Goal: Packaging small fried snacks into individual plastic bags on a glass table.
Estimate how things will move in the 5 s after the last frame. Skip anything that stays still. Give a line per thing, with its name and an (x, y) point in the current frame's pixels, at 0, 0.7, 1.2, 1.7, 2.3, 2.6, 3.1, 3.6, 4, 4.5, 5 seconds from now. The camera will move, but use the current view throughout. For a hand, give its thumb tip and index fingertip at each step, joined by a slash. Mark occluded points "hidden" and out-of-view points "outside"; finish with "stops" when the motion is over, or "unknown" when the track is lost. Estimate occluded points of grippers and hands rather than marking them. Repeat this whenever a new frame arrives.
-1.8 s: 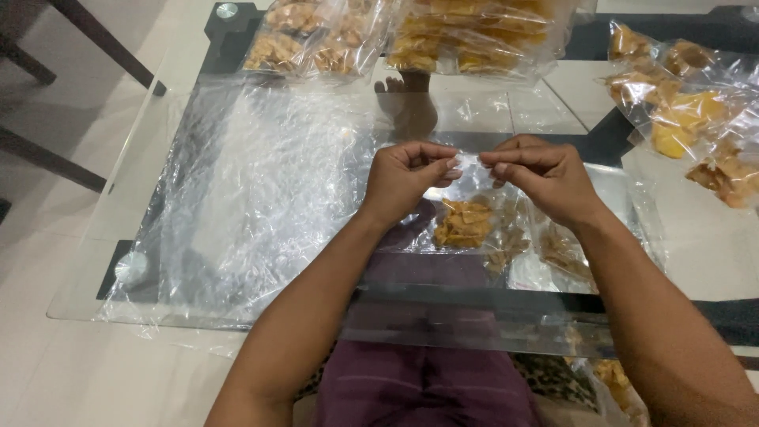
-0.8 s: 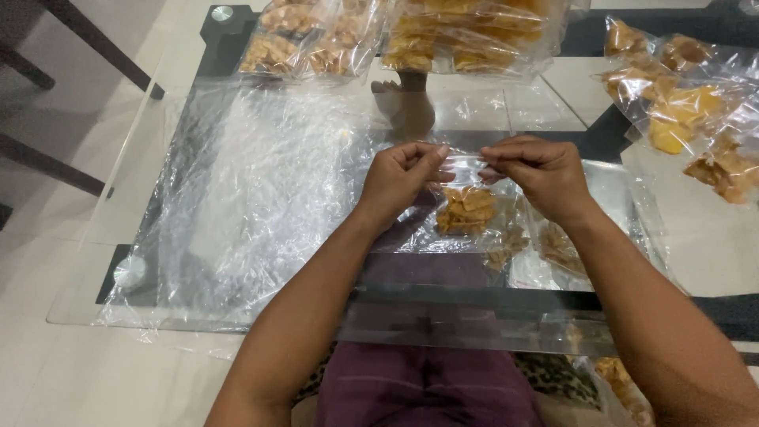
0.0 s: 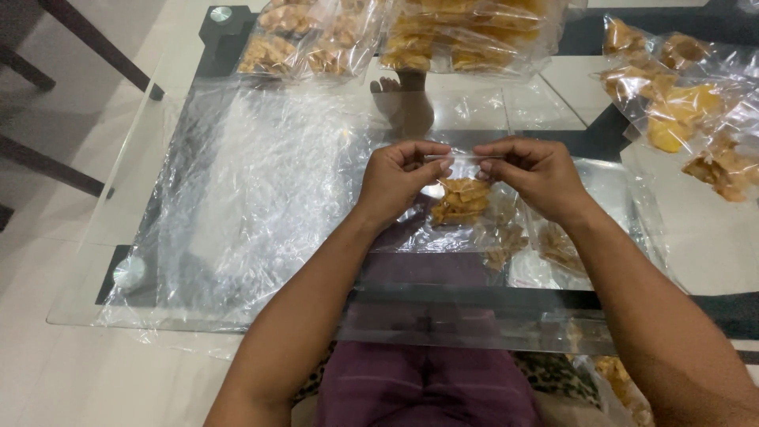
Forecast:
small clear packet of fried snacks: (461, 198) (464, 186) (455, 142) (484, 128) (562, 86) (538, 137) (432, 185) (373, 207) (342, 228) (301, 231) (308, 228)
large clear plastic bag: (504, 178) (504, 178) (504, 178) (504, 178) (482, 176) (487, 179) (486, 193) (467, 195) (448, 209) (434, 218) (440, 222)
left hand: (451, 162)/(448, 147) (451, 163)/(447, 156) (464, 162)/(466, 167) (483, 190)/(469, 143) (443, 174)/(440, 153) (456, 172)/(460, 142) (509, 213)/(529, 177) (531, 243)/(556, 206) (534, 250)/(550, 211) (525, 244)/(542, 179) outside/(2, 59)
right hand: (482, 167)/(479, 149) (487, 158)/(482, 151) (492, 143)/(487, 164) (514, 129)/(517, 145) (593, 90)/(593, 105) (572, 127)/(571, 138) (494, 182)/(482, 184) (457, 198)/(433, 176) (427, 205)/(402, 188) (379, 234)/(344, 216) (388, 250)/(355, 232)

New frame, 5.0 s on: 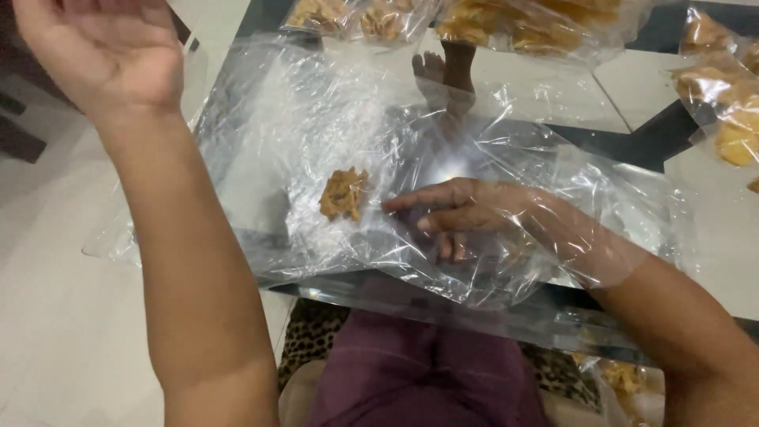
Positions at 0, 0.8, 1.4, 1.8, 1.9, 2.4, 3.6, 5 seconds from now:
small clear packet of fried snacks: (345, 195) (345, 195) (410, 178) (422, 162) (425, 159) (462, 182) stops
large clear plastic bag: (486, 208) (488, 216) (522, 191) (535, 183) (538, 181) (549, 180) (584, 180) (576, 169)
crinkled clear plastic wrapper: (279, 160) (247, 175) (251, 172) (260, 172) (259, 171) (274, 169) stops
left hand: outside (360, 150)/(354, 150) (336, 121)/(299, 140) (334, 203)/(324, 154) (344, 203)/(332, 150) (446, 203)/(439, 135) (451, 192)/(438, 151) (448, 171)/(416, 119)
right hand: (427, 230)/(393, 208) (412, 209)/(399, 179) (457, 168)/(459, 146) (462, 173)/(469, 135) (452, 169)/(471, 135) (454, 169)/(466, 165) (687, 181)/(655, 158) unknown

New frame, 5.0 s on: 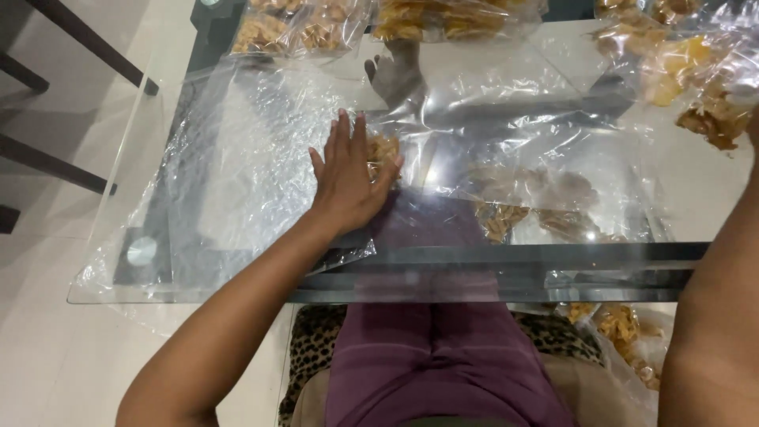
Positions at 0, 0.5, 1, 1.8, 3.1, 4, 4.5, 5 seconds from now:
small clear packet of fried snacks: hidden hidden (704, 20) (450, 163) (454, 200) stops
left hand: (397, 160)/(359, 116) (365, 183)/(326, 150) (375, 140)/(352, 112) (441, 129)/(441, 109) (443, 128)/(449, 108) (431, 131)/(448, 116) (446, 129)/(445, 111) (447, 133)/(449, 116)

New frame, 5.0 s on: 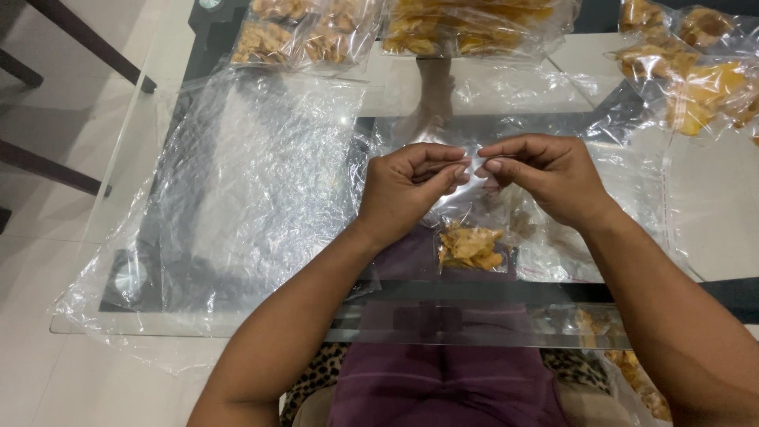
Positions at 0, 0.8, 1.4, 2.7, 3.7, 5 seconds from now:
small clear packet of fried snacks: (471, 240) (471, 226) (470, 225) (474, 205) (469, 200) (455, 157)
left hand: (462, 169)/(464, 150) (442, 167)/(463, 150) (453, 173)/(460, 156) (445, 162)/(456, 150) (453, 166)/(453, 140) (447, 153)/(441, 134)
right hand: (489, 168)/(483, 150) (497, 160)/(488, 147) (496, 169)/(485, 152) (497, 158)/(496, 148) (514, 151)/(490, 128) (509, 143)/(523, 118)

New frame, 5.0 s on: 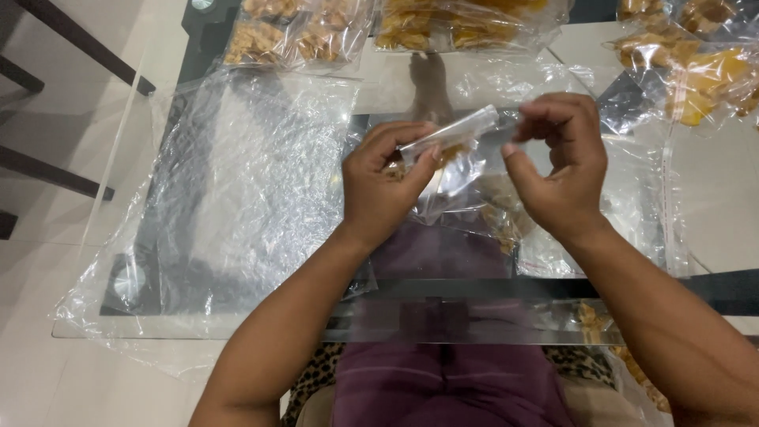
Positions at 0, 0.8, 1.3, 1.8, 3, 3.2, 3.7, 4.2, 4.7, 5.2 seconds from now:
small clear packet of fried snacks: (448, 154) (613, 30) (661, 117) (687, 163) (496, 173) (498, 164) (472, 157) (407, 154) (416, 135) (416, 135)
large clear plastic bag: (516, 164) (516, 164) (520, 157) (523, 167) (501, 161) (495, 159) (517, 198) (524, 225) (532, 228) (532, 229)
left hand: (440, 150)/(434, 131) (496, 183)/(481, 129) (473, 168)/(467, 155) (469, 162)/(471, 145) (533, 209)/(559, 186) (521, 206)/(555, 194) (538, 253)/(565, 252) (550, 296)/(584, 298) (475, 167)/(477, 135) (448, 168)/(426, 134)
right hand: (503, 138)/(516, 112) (643, 47)/(637, 59) unknown

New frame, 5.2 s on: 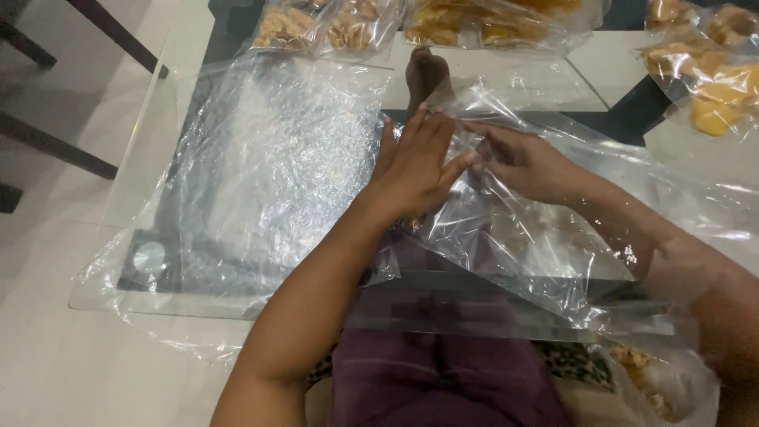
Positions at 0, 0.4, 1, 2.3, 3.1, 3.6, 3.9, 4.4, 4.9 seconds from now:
small clear packet of fried snacks: outside outside outside outside (613, 139) (518, 136) (478, 168) (481, 198) (477, 218)
large clear plastic bag: (557, 219) (564, 193) stops
left hand: (476, 157)/(452, 125) (456, 139)/(431, 105) (441, 141)/(428, 106) (465, 137)/(446, 118) (464, 132)/(458, 117) (443, 106)/(463, 99) (477, 133)/(475, 117) (487, 140)/(487, 123) (481, 141)/(485, 128)
right hand: (481, 167)/(460, 124) (586, 138)/(627, 137) (725, 105)/(683, 121) unknown

